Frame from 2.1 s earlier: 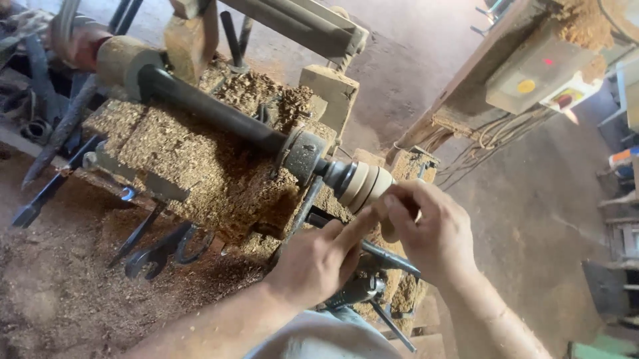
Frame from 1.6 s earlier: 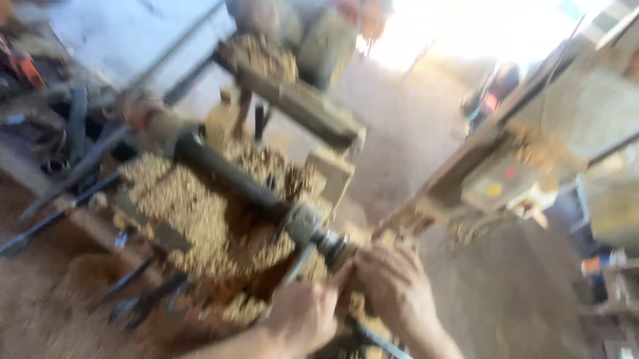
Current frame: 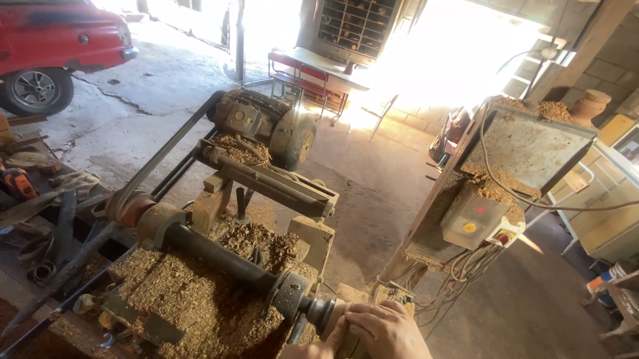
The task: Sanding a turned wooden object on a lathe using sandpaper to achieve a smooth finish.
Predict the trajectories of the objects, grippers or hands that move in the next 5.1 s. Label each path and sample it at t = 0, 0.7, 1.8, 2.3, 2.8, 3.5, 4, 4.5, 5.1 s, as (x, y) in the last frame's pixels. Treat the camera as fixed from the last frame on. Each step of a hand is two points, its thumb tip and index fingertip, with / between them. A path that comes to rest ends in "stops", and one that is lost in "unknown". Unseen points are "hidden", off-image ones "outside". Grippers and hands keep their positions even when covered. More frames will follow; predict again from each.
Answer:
folded reddish sandpaper strip: (347, 341) (347, 344) (353, 333) (350, 336) (347, 339) (340, 345) (338, 346) (336, 342) outside
left hand: (355, 356)/(349, 314) outside/(345, 312) (343, 316)/(369, 304) unknown
right hand: (351, 325)/(347, 312) (350, 324)/(346, 313) (353, 322)/(350, 313) (353, 329)/(345, 321) (354, 327)/(346, 310) (346, 332)/(341, 315) (343, 332)/(337, 316) (340, 335)/(338, 313) outside

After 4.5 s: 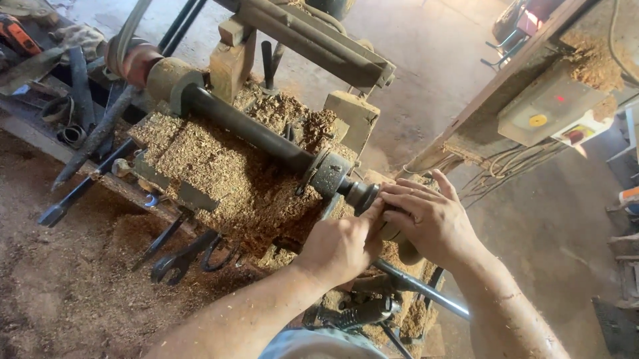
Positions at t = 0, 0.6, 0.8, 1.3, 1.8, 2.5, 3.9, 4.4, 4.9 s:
folded reddish sandpaper strip: (379, 225) (377, 283) (386, 290) (381, 233) (385, 229) (379, 222) (364, 249) (392, 261) (395, 253)
left hand: (375, 226)/(378, 193) (383, 320)/(375, 274) (386, 331)/(379, 292) (384, 235)/(376, 240) (398, 206)/(387, 218) (396, 199)/(382, 207) (381, 223)/(370, 226) (413, 240)/(421, 216) (405, 240)/(423, 223)
right hand: (384, 219)/(383, 197) (380, 301)/(381, 285) (380, 305)/(369, 296) (409, 298)/(410, 295) (450, 271)/(445, 266) (456, 274)/(454, 261) (460, 270)/(457, 259) (454, 270)/(456, 258) (447, 269)/(447, 259)

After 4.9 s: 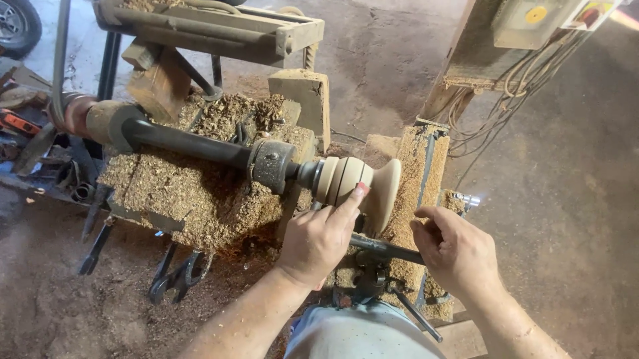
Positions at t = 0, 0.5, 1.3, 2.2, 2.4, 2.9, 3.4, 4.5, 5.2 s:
folded reddish sandpaper strip: (341, 227) (341, 224) (337, 227) (343, 225) (344, 222) (346, 271) (374, 239) (367, 213) (375, 216)
left hand: (354, 210)/(361, 188) (352, 209)/(357, 186) (350, 207)/(345, 182) (353, 211)/(358, 188) (351, 212)/(358, 187) (371, 255)/(372, 231) (365, 254)/(364, 220) (355, 242)/(363, 205) (365, 247)/(366, 206)
right hand: (416, 227)/(418, 215) (418, 227)/(420, 218) (417, 227)/(420, 217) (418, 227)/(420, 218) (417, 227)/(418, 219) (409, 246)/(412, 241) (395, 219)/(402, 228) (373, 205)/(399, 163) (378, 206)/(406, 186)

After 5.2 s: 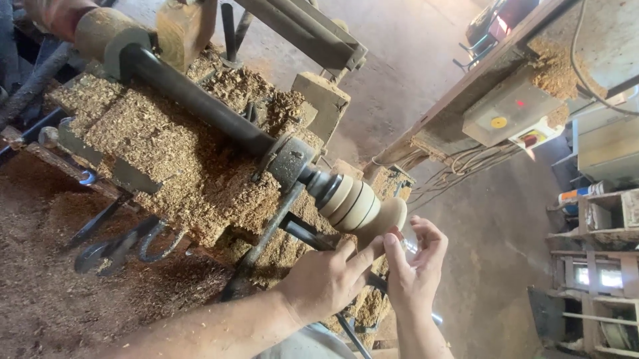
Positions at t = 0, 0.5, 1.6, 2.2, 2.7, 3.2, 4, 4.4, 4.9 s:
left hand: (366, 272)/(385, 236) (365, 264)/(387, 240) (366, 263)/(385, 237) (364, 263)/(383, 234) (364, 262)/(382, 233) (364, 263)/(385, 233) (377, 265)/(395, 242) (376, 262)/(396, 242) (374, 264)/(393, 237)
right hand: (390, 238)/(415, 228) (395, 242)/(392, 252) (393, 236)/(419, 215) (391, 235)/(419, 213) (388, 236)/(418, 212) (390, 236)/(419, 213) (398, 240)/(393, 247) (400, 242)/(400, 248) (402, 237)/(425, 217)

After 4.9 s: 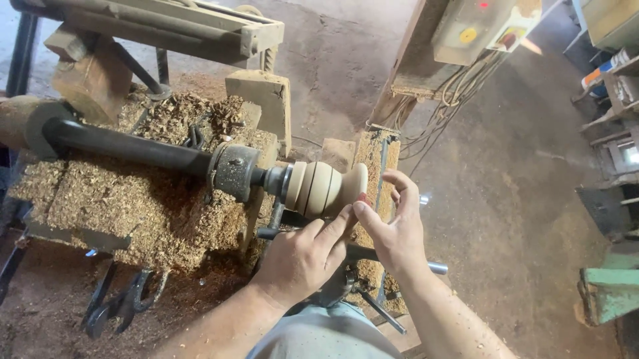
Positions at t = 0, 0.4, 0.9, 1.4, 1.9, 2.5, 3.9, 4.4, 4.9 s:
folded reddish sandpaper strip: (354, 211) (349, 211) (338, 213) (335, 215) (340, 214) (363, 257) (391, 309) (388, 304) (383, 321)
left hand: (343, 241)/(352, 208) (337, 239)/(348, 206) (327, 239)/(335, 218) (316, 241)/(335, 200) (322, 241)/(340, 204) (355, 284)/(368, 239) (379, 278)/(394, 301) (376, 278)/(388, 290) (389, 307)/(392, 297)
right hand: (361, 204)/(383, 174) (353, 205)/(383, 163) (341, 200)/(362, 153) (340, 203)/(353, 156) (340, 203)/(371, 156) (368, 267)/(374, 233) (364, 245)/(356, 222) (361, 247)/(361, 245) (363, 254)/(354, 225)

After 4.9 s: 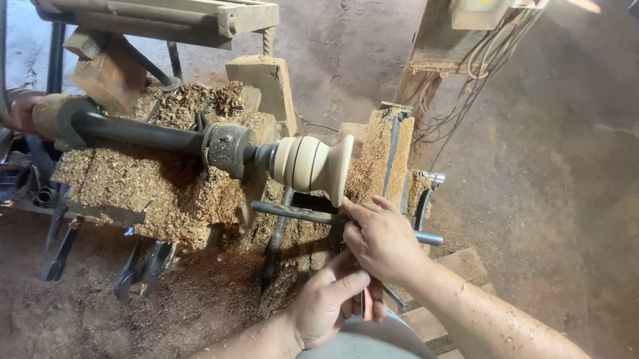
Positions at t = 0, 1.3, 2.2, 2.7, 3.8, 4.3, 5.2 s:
folded reddish sandpaper strip: (365, 289) (386, 212) (344, 199) (347, 198) (346, 196) (346, 200) (349, 195)
left hand: (369, 274)/(376, 266) (359, 302)/(365, 282) (350, 292)/(355, 274) (350, 292)/(358, 273) (349, 295)/(358, 274) (350, 297)/(361, 277) (357, 298)/(368, 275)
right hand: (348, 224)/(343, 197) (374, 219)/(369, 189) (347, 191)/(336, 203) (350, 185)/(338, 212) (348, 183)/(342, 212) (343, 180)/(348, 212) (344, 179)/(355, 211)

